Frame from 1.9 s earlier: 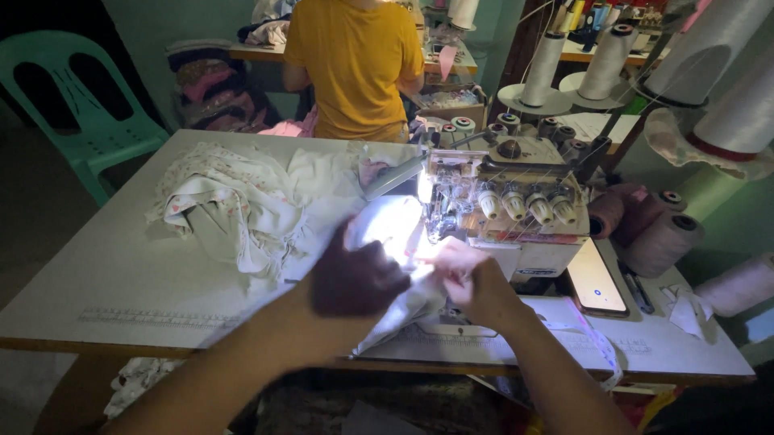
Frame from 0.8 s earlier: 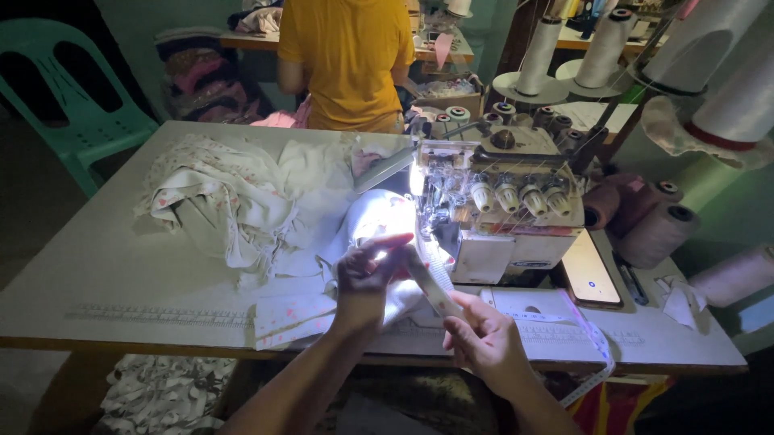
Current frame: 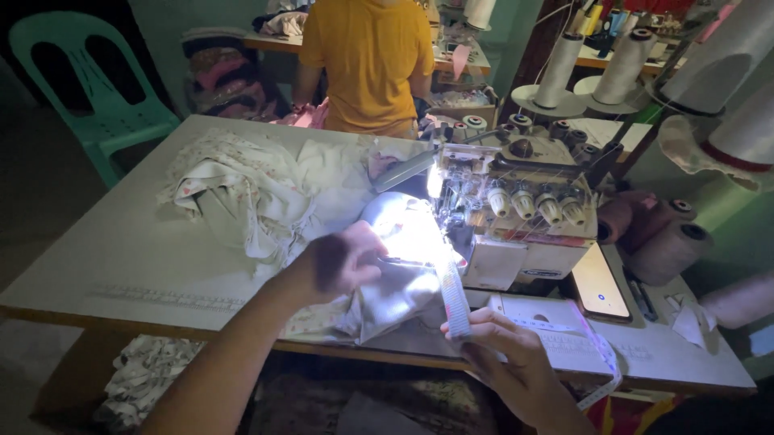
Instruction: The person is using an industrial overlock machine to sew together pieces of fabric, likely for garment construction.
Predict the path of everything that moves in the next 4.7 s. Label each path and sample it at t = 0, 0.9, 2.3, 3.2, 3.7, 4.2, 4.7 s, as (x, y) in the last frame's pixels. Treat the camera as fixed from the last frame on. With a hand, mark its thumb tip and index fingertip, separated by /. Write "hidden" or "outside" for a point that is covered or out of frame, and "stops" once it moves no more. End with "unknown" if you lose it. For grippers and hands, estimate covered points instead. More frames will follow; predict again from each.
white floral garment with ribbed band: (387, 272) (387, 274) (402, 257) (384, 276) (390, 255) (396, 246) (382, 230)
left hand: (375, 270)/(383, 253) (390, 321)/(386, 313) (397, 320)/(406, 320) (364, 296)/(342, 315) (415, 292)/(427, 280) (417, 297)/(426, 278) (417, 230)/(422, 217)
right hand: (465, 347)/(445, 335) (420, 296)/(414, 301) (425, 327)/(420, 313) (412, 268)/(421, 265) (465, 247)/(462, 245) (456, 318)/(445, 308) (446, 260)/(441, 258)

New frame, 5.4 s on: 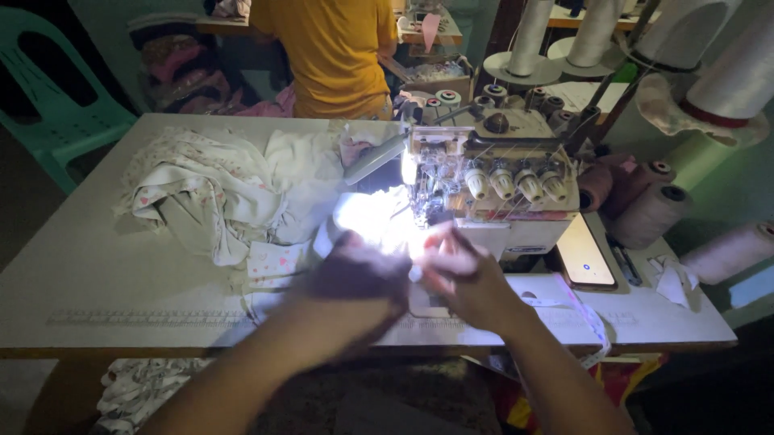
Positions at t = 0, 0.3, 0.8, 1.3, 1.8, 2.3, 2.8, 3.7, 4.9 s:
white floral garment with ribbed band: (363, 236) (368, 247) (362, 226) (363, 214) (355, 227) (349, 243) (344, 250) (319, 291) (328, 280)
left hand: (407, 288)/(398, 300) (398, 295)/(413, 277) (406, 275)/(425, 248) (395, 254)/(393, 213) (320, 254)/(325, 223) (295, 251)/(317, 237) (304, 303)/(310, 316) (295, 284)/(293, 282) (294, 303)/(244, 311)
right hand: (423, 272)/(425, 272) (430, 321)/(426, 316) (428, 268)/(421, 264) (418, 238)/(412, 232) (413, 253)/(410, 244) (422, 259)/(417, 251) (421, 253)/(419, 252) (387, 279)/(383, 273) (399, 250)/(401, 243)

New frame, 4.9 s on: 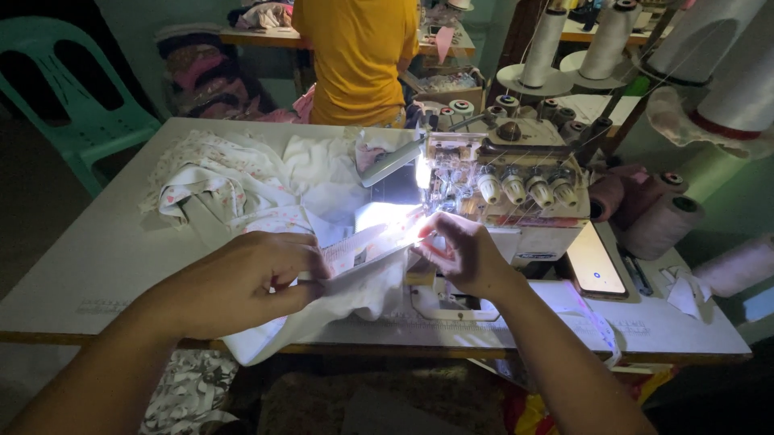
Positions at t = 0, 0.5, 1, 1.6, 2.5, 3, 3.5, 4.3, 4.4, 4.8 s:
white floral garment with ribbed band: (351, 272) (334, 246) (351, 246) (352, 233) (365, 238) (382, 237) (374, 269) (373, 272) (373, 272) (366, 256)
left hand: (323, 288)/(278, 294) (402, 283)/(420, 266) (423, 284)/(431, 266) (411, 266)/(413, 254) (446, 295)/(438, 249) (398, 288)/(405, 277) (453, 354)/(448, 359) (418, 271)/(414, 269) (418, 273)/(419, 263) (419, 257)/(415, 264)
right hand: (417, 248)/(418, 242) (454, 222)/(451, 223) (439, 276)/(433, 274) (445, 246)/(436, 240) (448, 294)/(440, 285) (436, 278)/(429, 263) (453, 356)/(447, 336) (445, 353)/(440, 342) (443, 350)/(439, 344) (419, 319)/(423, 301)

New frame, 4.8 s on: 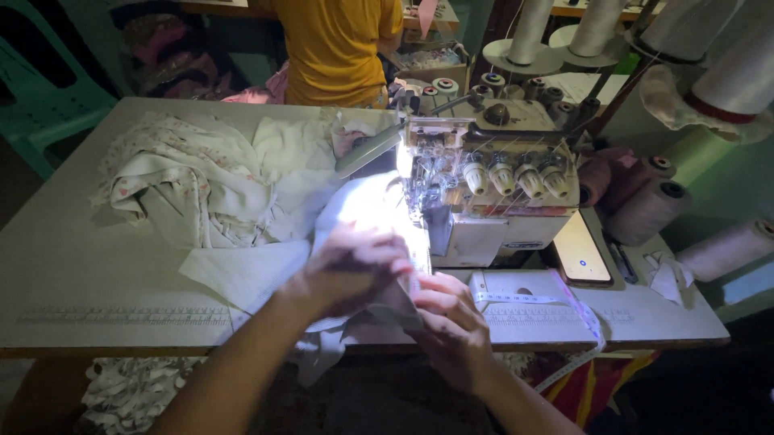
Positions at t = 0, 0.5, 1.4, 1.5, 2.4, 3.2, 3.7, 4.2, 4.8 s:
white floral garment with ribbed band: (345, 260) (339, 255) (340, 264) (344, 263) (339, 257) (350, 258) (314, 266) (302, 268) (300, 263)
dark thread snips: (623, 263) (623, 263) (623, 263) (623, 263) (623, 263) (623, 263) (630, 269) (485, 257) (394, 230)
left hand: (403, 261)/(399, 267) (403, 271)/(403, 255) (426, 314)/(423, 322) (433, 319)/(425, 319) (382, 221)/(393, 211) (346, 302)/(350, 255) (370, 291)/(358, 258) (356, 240)/(353, 239) (354, 246)/(349, 247)
right hand: (404, 326)/(409, 307) (414, 287)/(417, 273) (452, 265)/(453, 259) (436, 293)/(438, 297) (409, 259)/(413, 258) (534, 316)/(519, 310) (626, 284)/(638, 275) (485, 276)/(486, 253) (403, 242)/(408, 239)

